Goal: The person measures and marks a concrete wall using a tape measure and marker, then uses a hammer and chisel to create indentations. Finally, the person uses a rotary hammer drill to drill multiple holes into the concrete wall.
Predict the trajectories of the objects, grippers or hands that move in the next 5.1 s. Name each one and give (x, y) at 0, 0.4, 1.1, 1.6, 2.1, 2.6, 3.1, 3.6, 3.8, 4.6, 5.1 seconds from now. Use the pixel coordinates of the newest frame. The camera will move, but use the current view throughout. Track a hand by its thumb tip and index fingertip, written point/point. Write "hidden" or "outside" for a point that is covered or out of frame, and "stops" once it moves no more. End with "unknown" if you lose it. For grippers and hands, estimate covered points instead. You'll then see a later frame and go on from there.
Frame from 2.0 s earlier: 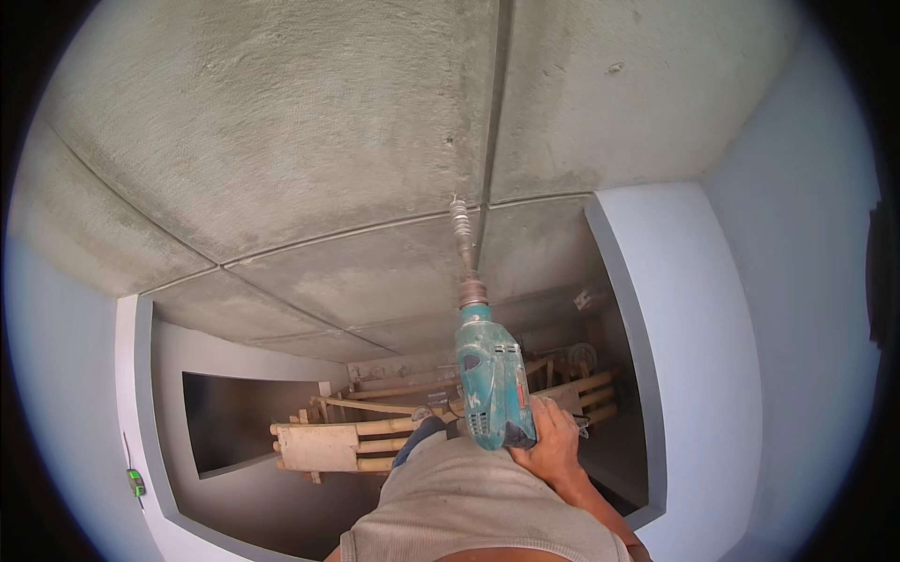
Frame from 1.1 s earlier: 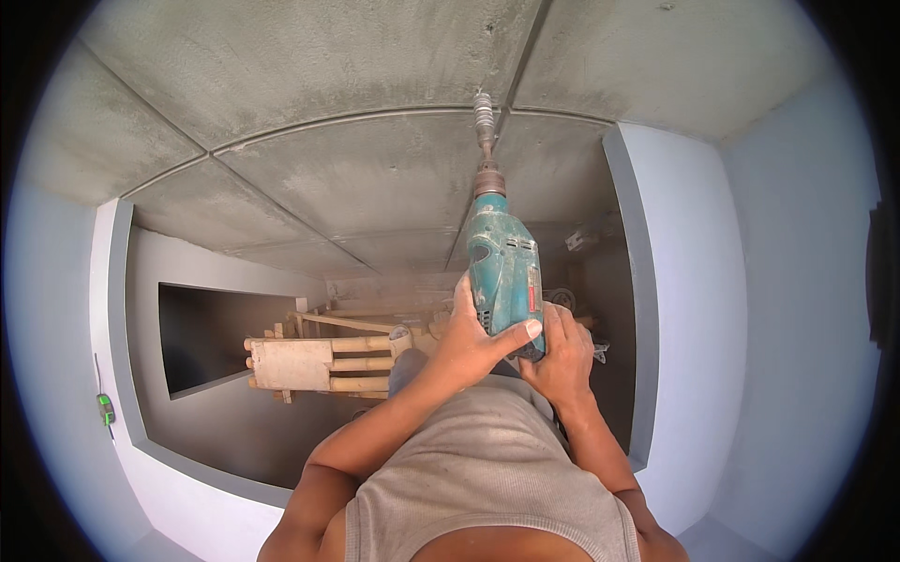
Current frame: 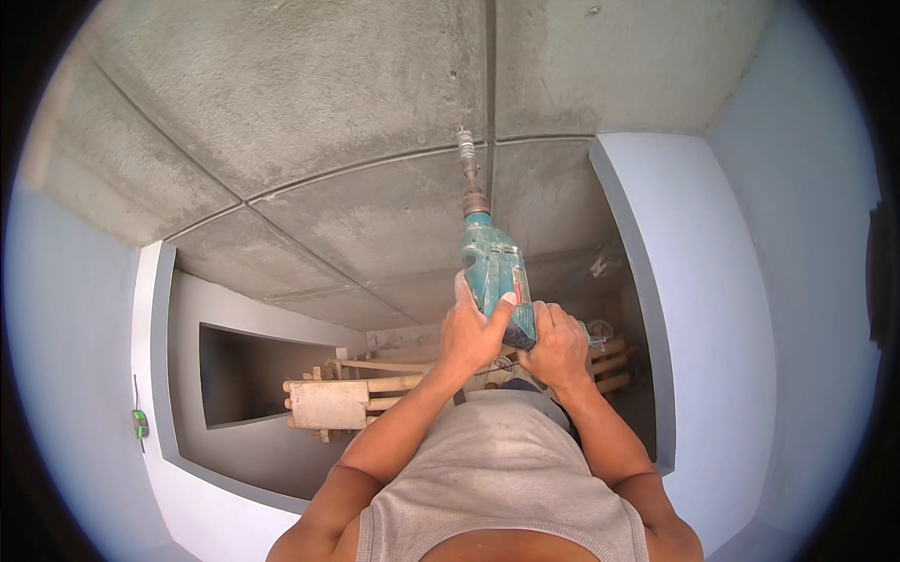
teal electric drill: (492, 267) (494, 264) (492, 261) (493, 260) (494, 256) (493, 253) stops
left hand: (508, 296)/(463, 270) (507, 294)/(473, 268) (505, 288)/(480, 269) (505, 287)/(482, 269) (503, 282)/(483, 267) (501, 278)/(484, 265) (501, 278)/(485, 266) stops
right hand: (524, 344)/(535, 305) (528, 341)/(539, 301) (532, 335)/(540, 299) (532, 335)/(540, 298) (533, 333)/(542, 295) stops

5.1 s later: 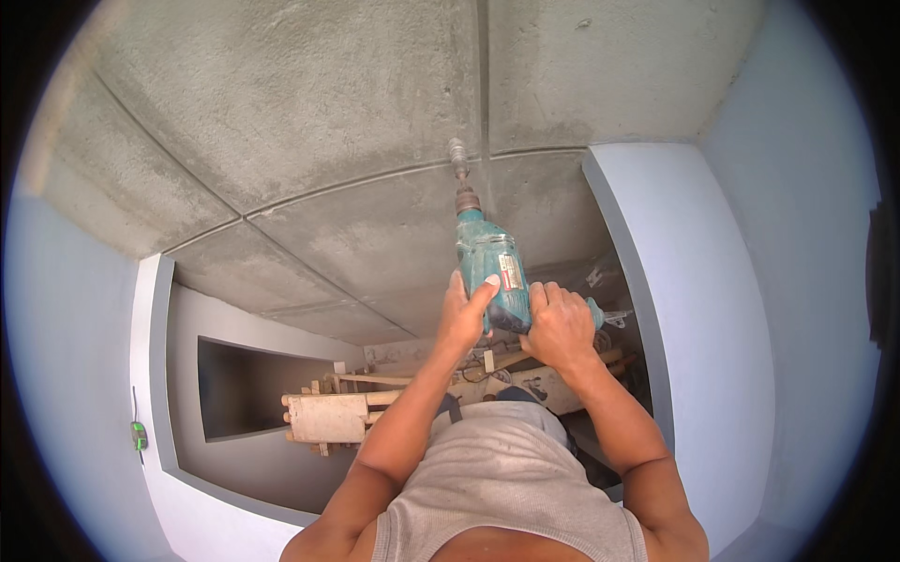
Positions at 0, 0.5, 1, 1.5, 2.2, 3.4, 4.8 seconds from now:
teal electric drill: (485, 253) (488, 253) (488, 253) (490, 251) (491, 249) (510, 306) (513, 306)
left hand: (494, 277)/(484, 271) (496, 275)/(484, 269) (496, 274)/(484, 268) (496, 274)/(488, 268) (496, 273)/(491, 264) (512, 273)/(510, 278) (510, 277)/(515, 280)
right hand: (530, 329)/(538, 298) (536, 320)/(539, 303) (530, 323)/(538, 303) (539, 316)/(541, 302) (546, 315)/(547, 303) (552, 366)/(555, 330) (545, 372)/(553, 325)

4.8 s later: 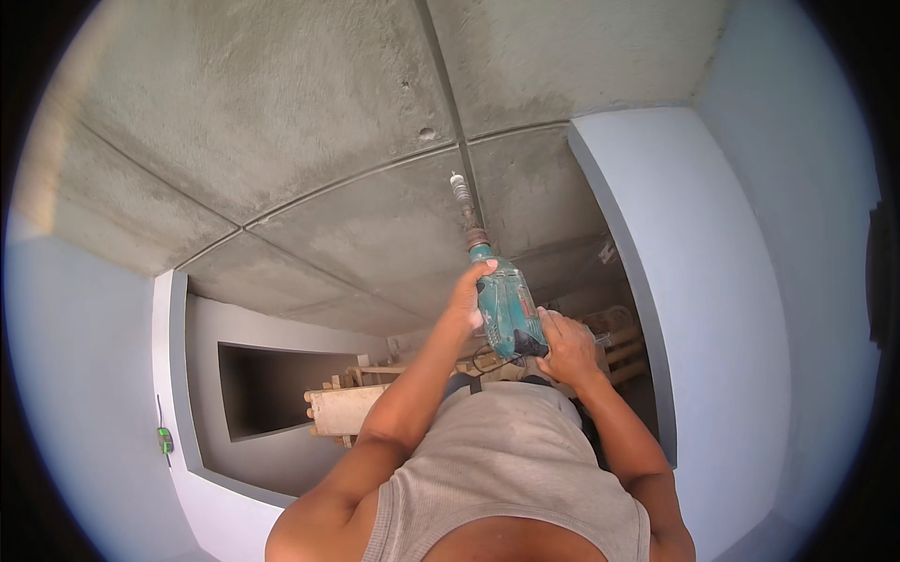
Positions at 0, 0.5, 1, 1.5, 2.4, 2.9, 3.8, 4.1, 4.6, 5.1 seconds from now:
teal electric drill: (501, 291) (486, 280) (482, 279) (480, 278) (484, 275) (481, 272) (480, 268) stops
left hand: (494, 261)/(503, 264) (476, 254)/(490, 254) (498, 294)/(489, 297) (485, 284)/(488, 296) (485, 279)/(482, 300) (484, 273)/(486, 296) (477, 266)/(484, 290) stops
right hand: (540, 357)/(543, 309) (524, 344)/(526, 297) (521, 338)/(524, 301) (524, 332)/(521, 301) (528, 332)/(527, 310) (526, 316)/(526, 308) (523, 311)/(524, 304) stops

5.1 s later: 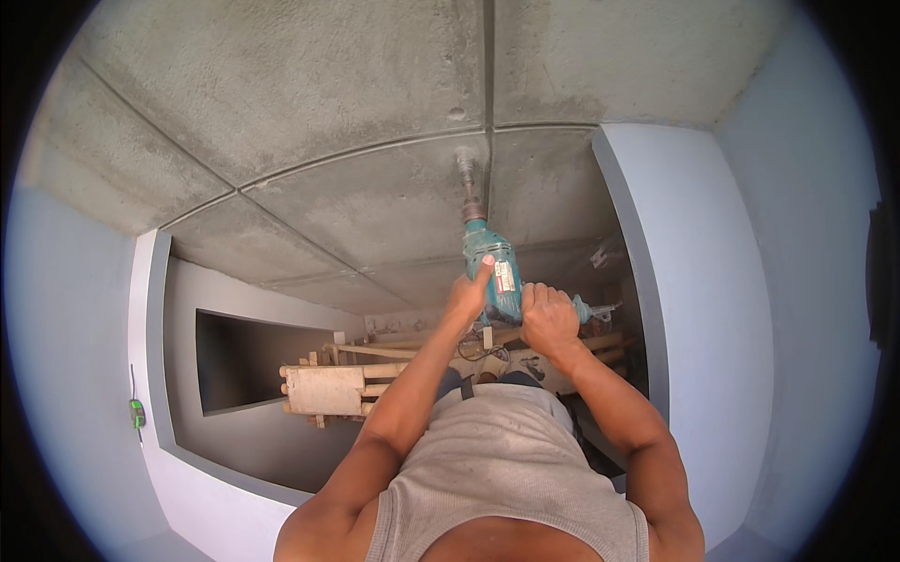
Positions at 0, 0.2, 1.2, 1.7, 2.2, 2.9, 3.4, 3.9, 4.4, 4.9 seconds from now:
teal electric drill: (488, 259) (488, 259) (486, 255) (489, 253) (491, 255) (478, 312) (479, 302) (480, 324) (445, 364) (436, 364)
left hand: (483, 256)/(488, 278) (484, 256)/(487, 280) (486, 252)/(488, 274) (488, 249)/(489, 273) (482, 218)/(492, 235) (458, 279)/(484, 289) (432, 271)/(467, 295) (464, 290)/(480, 307) (436, 335)/(449, 343) (425, 337)/(440, 344)
right hand: (530, 307)/(531, 300) (529, 305)/(531, 300) (528, 306)/(530, 299) (533, 306)/(535, 296) (531, 304)/(531, 293) (499, 363)/(508, 360) (500, 348)/(504, 344) (508, 371)/(515, 366) (480, 391)/(480, 381) (470, 392)/(469, 379)

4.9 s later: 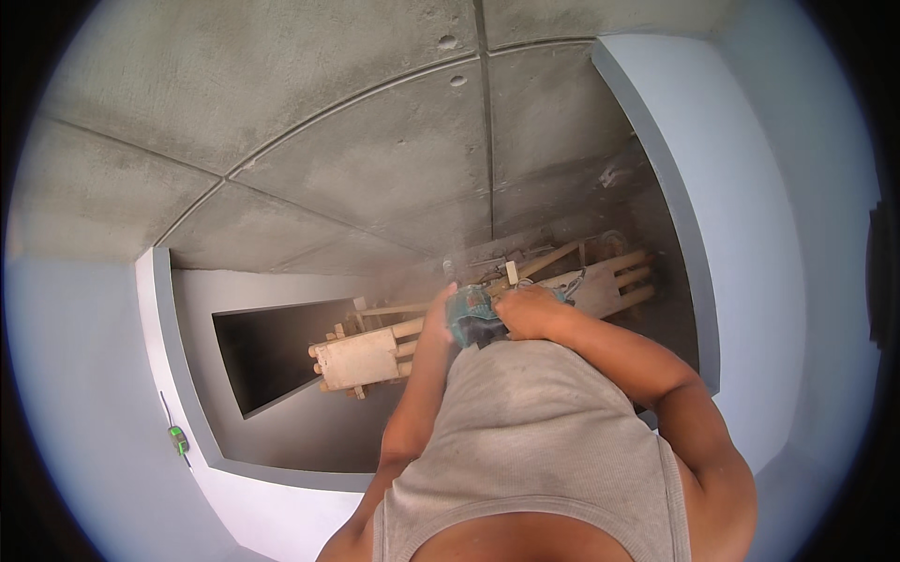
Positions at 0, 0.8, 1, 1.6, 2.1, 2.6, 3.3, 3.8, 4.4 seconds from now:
teal electric drill: (471, 309) (395, 307) (418, 318) (532, 236) (558, 206) (555, 201) (557, 204) stops
left hand: (453, 283)/(470, 287) (350, 291)/(374, 281) (364, 303)/(384, 286) (527, 195)/(533, 199) (563, 164)/(565, 173) (561, 162)/(562, 169) (572, 174)/(553, 177) (585, 203)/(563, 193) (613, 119)/(600, 150)
right hand: (514, 332)/(509, 319) (479, 335)/(445, 309) (500, 342)/(469, 311) (559, 298)/(561, 260) (578, 259)/(584, 230) (576, 256)/(581, 227) (575, 261)/(584, 229) (573, 267)/(585, 237) (577, 270)/(587, 236)

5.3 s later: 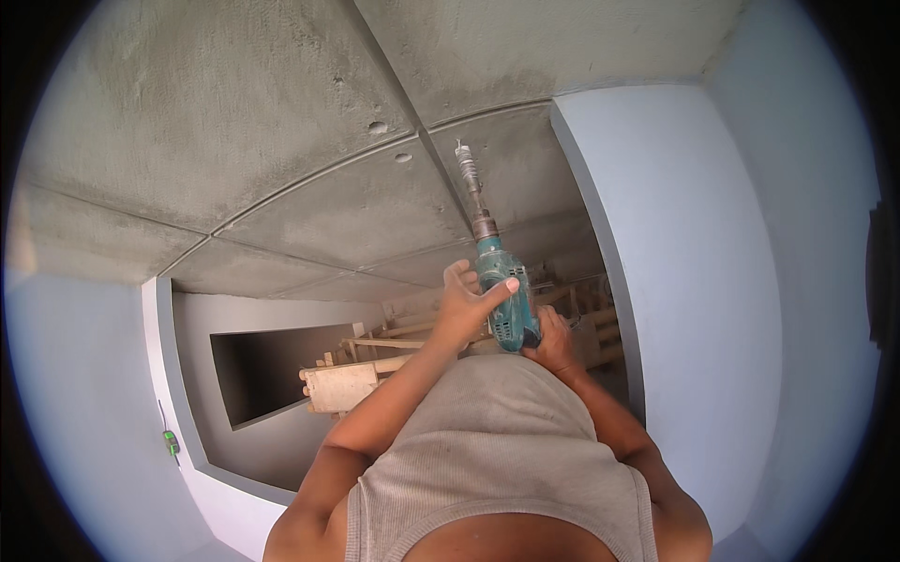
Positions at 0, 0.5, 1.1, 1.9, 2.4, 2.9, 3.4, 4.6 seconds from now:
left hand: (509, 279)/(469, 261) (525, 289)/(499, 275) (524, 291)/(501, 275) (521, 292)/(503, 274) (520, 288)/(501, 272) (519, 286)/(502, 271) (517, 277)/(501, 266) (524, 296)/(495, 297)
right hand: (521, 343)/(532, 314) (519, 344)/(534, 319) (512, 346)/(534, 313) (518, 340)/(535, 318) (517, 336)/(534, 315) (524, 330)/(535, 309) (519, 336)/(533, 300) (532, 327)/(540, 293)

